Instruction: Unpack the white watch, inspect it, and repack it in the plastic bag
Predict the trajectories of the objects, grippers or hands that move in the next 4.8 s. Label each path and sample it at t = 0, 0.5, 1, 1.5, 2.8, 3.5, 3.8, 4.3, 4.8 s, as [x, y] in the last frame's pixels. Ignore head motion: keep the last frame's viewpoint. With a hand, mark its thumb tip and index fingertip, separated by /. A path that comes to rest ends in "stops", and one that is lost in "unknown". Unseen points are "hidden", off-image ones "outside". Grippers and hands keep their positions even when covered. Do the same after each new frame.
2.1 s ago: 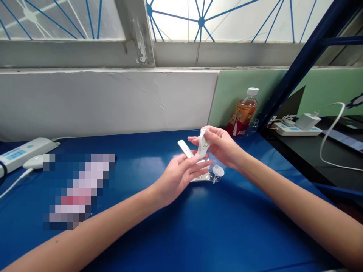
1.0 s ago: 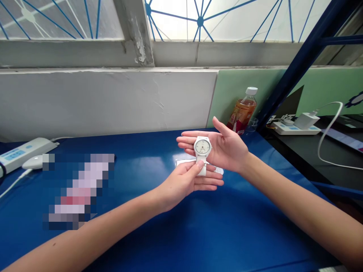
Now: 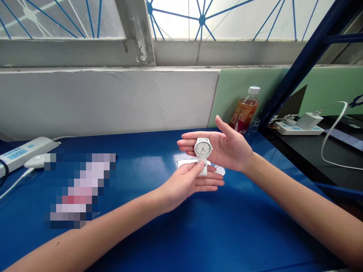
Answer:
white wristwatch: [203, 150] [203, 149] [196, 150] [209, 156] [206, 150] [215, 157] [214, 157] [213, 159] [213, 162]
clear plastic bag with white label: [186, 161] [186, 161] [186, 161] [186, 161] [186, 161] [200, 171] [199, 170] stops
left hand: [208, 159]/[218, 170] [207, 156]/[214, 167] [205, 156]/[202, 169] [213, 161]/[214, 172] [212, 160]/[216, 171] [202, 170]/[202, 157] [202, 181]/[202, 162] [199, 172]/[201, 159] [200, 176]/[201, 159]
right hand: [214, 114]/[188, 138] [214, 114]/[188, 134] [193, 136]/[189, 135] [200, 131]/[195, 128] [206, 122]/[187, 131] [222, 150]/[217, 148] [223, 152]/[216, 149] [219, 153]/[215, 153] [220, 165]/[215, 156]

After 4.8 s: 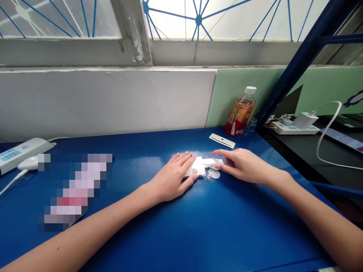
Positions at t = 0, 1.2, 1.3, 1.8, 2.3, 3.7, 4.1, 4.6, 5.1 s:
right hand: [217, 165]/[212, 157] [221, 160]/[216, 160] [221, 164]/[214, 165] [214, 172]/[203, 164] [213, 171]/[203, 155] [212, 164]/[203, 158] [208, 174]/[198, 165] [211, 177]/[198, 163] [205, 175]/[197, 164]

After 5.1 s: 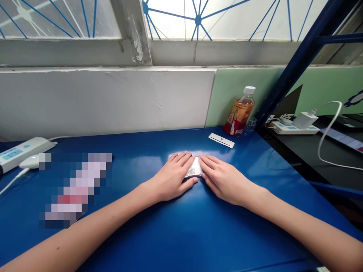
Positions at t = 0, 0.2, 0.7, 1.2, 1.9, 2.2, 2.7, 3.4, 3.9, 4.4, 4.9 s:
white wristwatch: hidden hidden hidden [208, 168] [205, 172] [205, 172] [200, 165] stops
clear plastic bag with white label: [195, 168] [195, 167] [198, 168] [207, 173] [207, 180] [206, 178] [200, 171] stops
left hand: [197, 179]/[197, 158] [197, 176]/[197, 159] [196, 177]/[200, 158] [192, 171]/[188, 146] [199, 193]/[198, 158] [194, 183]/[199, 160] [193, 176]/[199, 156] [197, 180]/[197, 155] stops
right hand: [204, 174]/[196, 163] [208, 168]/[197, 162] [212, 164]/[204, 163] [213, 153]/[213, 159] [209, 171]/[202, 156] [213, 180]/[205, 157] [207, 183]/[201, 155] [206, 183]/[202, 155] [208, 184]/[204, 154] stops

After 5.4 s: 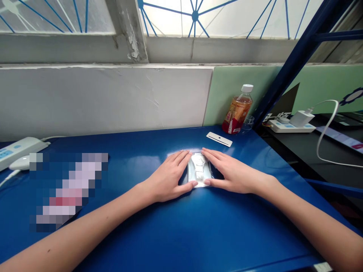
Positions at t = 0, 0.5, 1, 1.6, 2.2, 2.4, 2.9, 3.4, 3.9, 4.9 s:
white wristwatch: [199, 165] [200, 166] [202, 171] [203, 172] hidden hidden hidden hidden hidden hidden
clear plastic bag with white label: [199, 171] [196, 169] [196, 171] [198, 172] [198, 165] [198, 163] [199, 172] stops
left hand: [197, 184]/[195, 155] [187, 170]/[191, 156] [196, 181]/[192, 158] [195, 185]/[194, 159] [191, 169]/[194, 159] [190, 169]/[185, 143] [193, 180]/[193, 159] stops
right hand: [206, 184]/[201, 153] [208, 167]/[202, 154] [210, 180]/[203, 155] [215, 191]/[202, 155] [211, 170]/[202, 165] [213, 160]/[207, 158] [209, 161]/[204, 159] [206, 181]/[200, 158] [206, 169]/[198, 159] [213, 166]/[200, 161]

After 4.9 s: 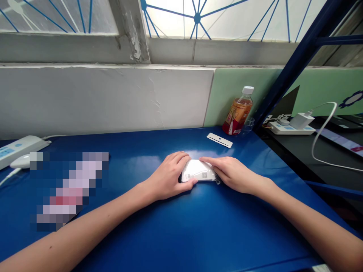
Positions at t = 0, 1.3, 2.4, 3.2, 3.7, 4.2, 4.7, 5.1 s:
white wristwatch: hidden hidden hidden [210, 166] [209, 165] [210, 159] [226, 163] [222, 151]
clear plastic bag with white label: [198, 172] [197, 172] [195, 169] [192, 168] [192, 166] [192, 164] [192, 169] [192, 169]
left hand: [195, 182]/[194, 162] [190, 182]/[191, 166] [195, 179]/[193, 162] [195, 178]/[192, 162] [195, 175]/[190, 162] [195, 174]/[190, 160] [194, 179]/[190, 162] [194, 180]/[190, 162]
right hand: [213, 167]/[200, 162] [213, 163]/[202, 164] [207, 174]/[203, 170] [208, 174]/[203, 170] [212, 169]/[204, 164] [217, 159]/[206, 157] [220, 152]/[229, 160] [216, 149]/[216, 155]

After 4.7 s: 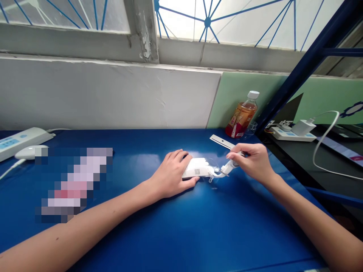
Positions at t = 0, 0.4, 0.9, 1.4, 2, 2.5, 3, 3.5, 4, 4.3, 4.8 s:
white wristwatch: [230, 164] [227, 152] [234, 149] [224, 150] [195, 139] [197, 140] [198, 140] [200, 139] [202, 138] [207, 140] [206, 134]
clear plastic bag with white label: [196, 168] [196, 168] [197, 168] [207, 170] stops
left hand: [196, 178]/[194, 162] [196, 179]/[194, 162] [198, 182]/[194, 155] [218, 196]/[221, 184] [205, 157]/[217, 169] [206, 156]/[217, 172] [207, 156]/[217, 167] [209, 155]/[217, 172] [208, 155]/[210, 164] [212, 160]/[208, 163] [209, 154]/[211, 165]
right hand: [224, 153]/[232, 161] [221, 150]/[220, 156] [234, 139]/[224, 139] [225, 142]/[217, 138] [197, 129]/[181, 132] [199, 136]/[184, 133] [198, 136]/[185, 133] [203, 129]/[187, 129] [207, 127]/[189, 129] [207, 124]/[205, 128] [204, 129]/[191, 127]

